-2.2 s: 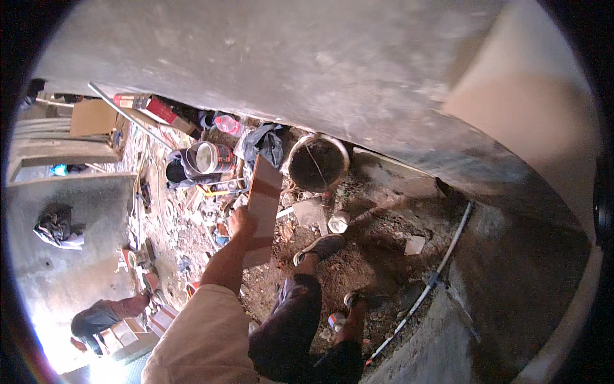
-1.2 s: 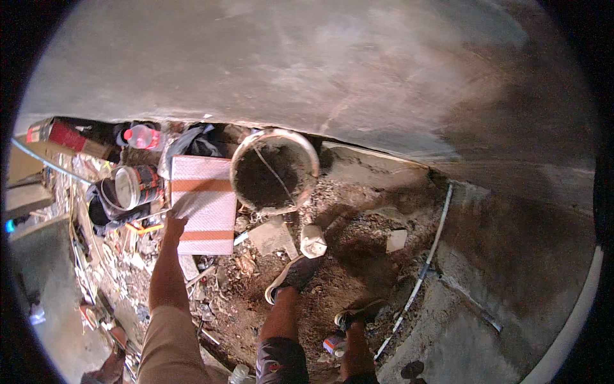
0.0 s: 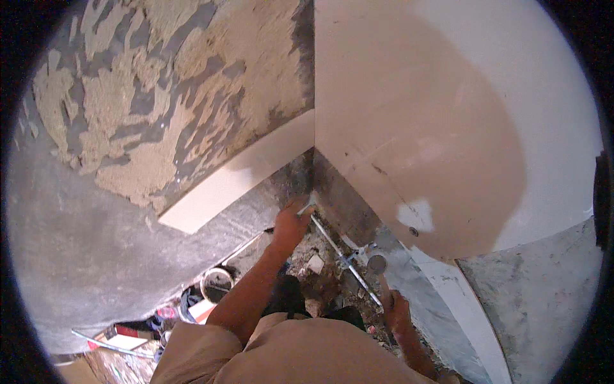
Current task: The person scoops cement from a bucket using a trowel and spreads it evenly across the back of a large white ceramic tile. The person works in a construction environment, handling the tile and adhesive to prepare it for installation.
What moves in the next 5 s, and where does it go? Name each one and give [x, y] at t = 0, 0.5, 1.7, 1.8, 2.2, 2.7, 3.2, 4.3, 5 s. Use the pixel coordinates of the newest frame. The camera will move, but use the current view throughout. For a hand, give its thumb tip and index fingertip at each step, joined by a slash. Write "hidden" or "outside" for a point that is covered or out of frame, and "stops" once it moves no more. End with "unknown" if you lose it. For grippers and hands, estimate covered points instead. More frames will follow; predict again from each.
rubber mallet with wooden handle: [382, 281] [360, 237] [404, 227] [408, 215] [352, 154] [337, 124] [427, 177] [378, 293] [366, 302]
left hand: [312, 210]/[305, 196] [367, 157]/[343, 129] [375, 165]/[337, 123] [378, 167]/[338, 124] [375, 169]/[347, 128] [375, 172]/[355, 133] [372, 169]/[340, 131] [254, 176]/[244, 157] [238, 188]/[228, 169]
right hand: [386, 296]/[390, 296] [364, 283]/[371, 284] [407, 243]/[414, 244] [411, 234]/[419, 234] [388, 191]/[401, 189] [375, 172]/[387, 172] [416, 220]/[425, 220] [387, 304]/[392, 302] [383, 313]/[386, 314]

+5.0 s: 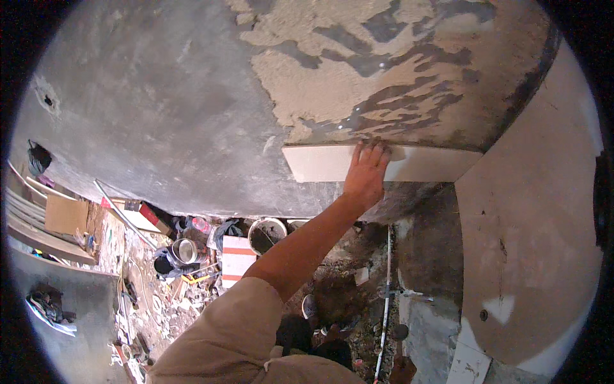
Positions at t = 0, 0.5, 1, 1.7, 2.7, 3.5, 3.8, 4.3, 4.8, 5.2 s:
rubber mallet with wooden handle: [400, 347] [386, 340] [371, 325] [404, 236] [277, 303] [217, 318] stops
left hand: [378, 176]/[383, 154] [317, 197]/[318, 197] [318, 246]/[317, 240] [275, 367]/[272, 367] [291, 376]/[269, 381] [281, 374]/[267, 378] [265, 374]/[252, 380] [257, 383]/[260, 383] outside outside
right hand: [391, 361]/[392, 364] [377, 350]/[381, 351] [366, 336]/[372, 333] [394, 257]/[397, 253] [269, 320]/[272, 319] [254, 330]/[253, 325] [321, 316]/[319, 309] [320, 329]/[327, 322] [237, 312]/[244, 307] [182, 299]/[188, 296]

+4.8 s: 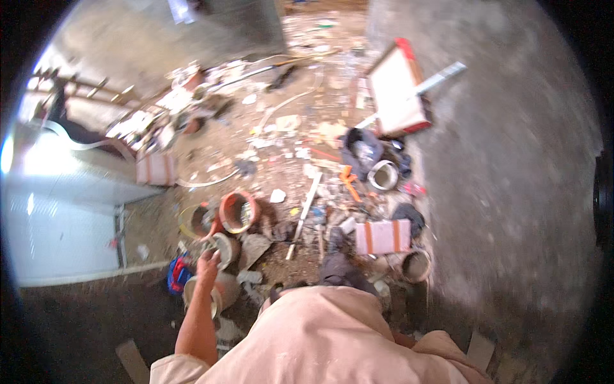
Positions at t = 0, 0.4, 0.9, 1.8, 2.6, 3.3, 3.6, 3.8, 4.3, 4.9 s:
large white ceramic tile: [394, 93] [394, 93] [394, 93] [394, 93] [391, 89] [390, 87] [390, 84] [389, 82] [383, 85] [369, 34]
red and brown cardboard tile box: [405, 88] [405, 88] [405, 88] [405, 88] [410, 83] [409, 80] stops
left hand: [220, 252]/[220, 251] [255, 275]/[254, 278] [205, 118]/[208, 124] [300, 67]/[299, 67] [392, 55]/[401, 55] [392, 54]/[400, 55] [395, 50]/[401, 51] [393, 48]/[398, 48] [385, 45]/[386, 44] outside
right hand: [378, 305]/[382, 306] [365, 233]/[369, 235] [354, 129]/[359, 132] [395, 98]/[398, 103] [404, 84]/[414, 87] [404, 83]/[412, 85] [403, 84]/[411, 85] [402, 85]/[409, 84] [397, 91]/[399, 91] [374, 26]/[379, 26]

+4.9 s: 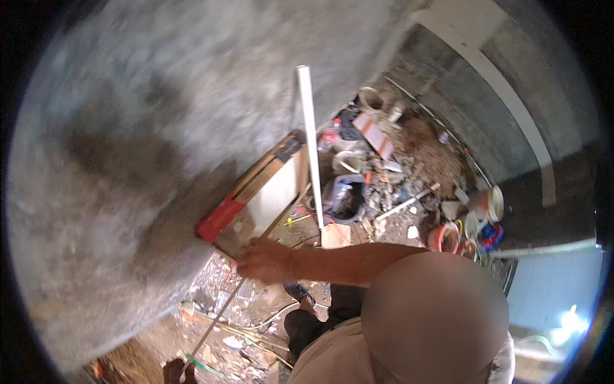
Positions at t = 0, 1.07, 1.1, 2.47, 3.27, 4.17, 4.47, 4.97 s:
large white ceramic tile: [240, 283] [481, 225] [485, 223] [517, 128] [523, 120] [507, 179] [504, 191] [508, 192]
left hand: [188, 363]/[181, 362] [473, 185]/[467, 180] [480, 183]/[473, 177] [522, 90]/[520, 94] [532, 82]/[532, 87] [507, 149]/[504, 151] [512, 162]/[507, 164] [517, 167]/[513, 165]
right hand: [255, 276]/[249, 269] [501, 256]/[505, 254] [503, 254]/[507, 252] [517, 175]/[519, 172] [502, 161]/[495, 167] [499, 217]/[493, 223] [489, 237]/[486, 241] [494, 219]/[490, 218]

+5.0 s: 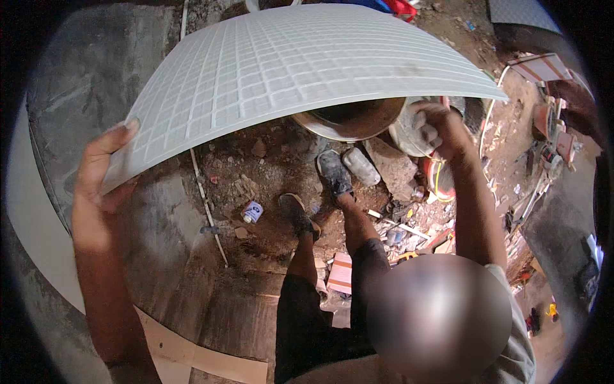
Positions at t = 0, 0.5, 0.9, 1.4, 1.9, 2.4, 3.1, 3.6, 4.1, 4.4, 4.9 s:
large white ceramic tile: [297, 67] [268, 83] [265, 53] outside [336, 91] [336, 80] outside hidden hidden hidden hidden
clear plastic cup: hidden hidden hidden [420, 179] [522, 233] [503, 212] outside outside outside outside outside
left hand: [129, 124]/[140, 129] [109, 129]/[125, 125] [133, 132]/[157, 124] [287, 157]/[250, 115] [331, 228]/[314, 210] [368, 194]/[359, 187] outside/[186, 374] outside outside stops
right hand: [428, 100]/[417, 102] [330, 87]/[336, 82] [334, 87]/[337, 75] [406, 211]/[411, 195] [503, 250]/[511, 239] [494, 276]/[502, 256] outside outside outside outside outside

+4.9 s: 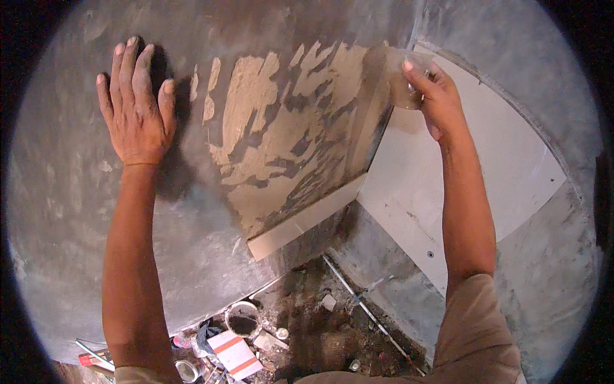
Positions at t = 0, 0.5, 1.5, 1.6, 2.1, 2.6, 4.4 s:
clear plastic cup: [410, 82] [301, 67] [407, 103] [415, 93] [410, 95] [384, 86] outside
left hand: [163, 75]/[151, 41] [162, 75]/[152, 43] [159, 76]/[149, 43] [162, 75]/[152, 43] [160, 74]/[151, 43] [168, 73]/[158, 40] [325, 245]/[328, 213]
right hand: [406, 64]/[404, 63] [292, 76]/[303, 70] [397, 94]/[407, 91] [404, 85]/[418, 83] [404, 86]/[409, 85] [373, 84]/[385, 78] outside

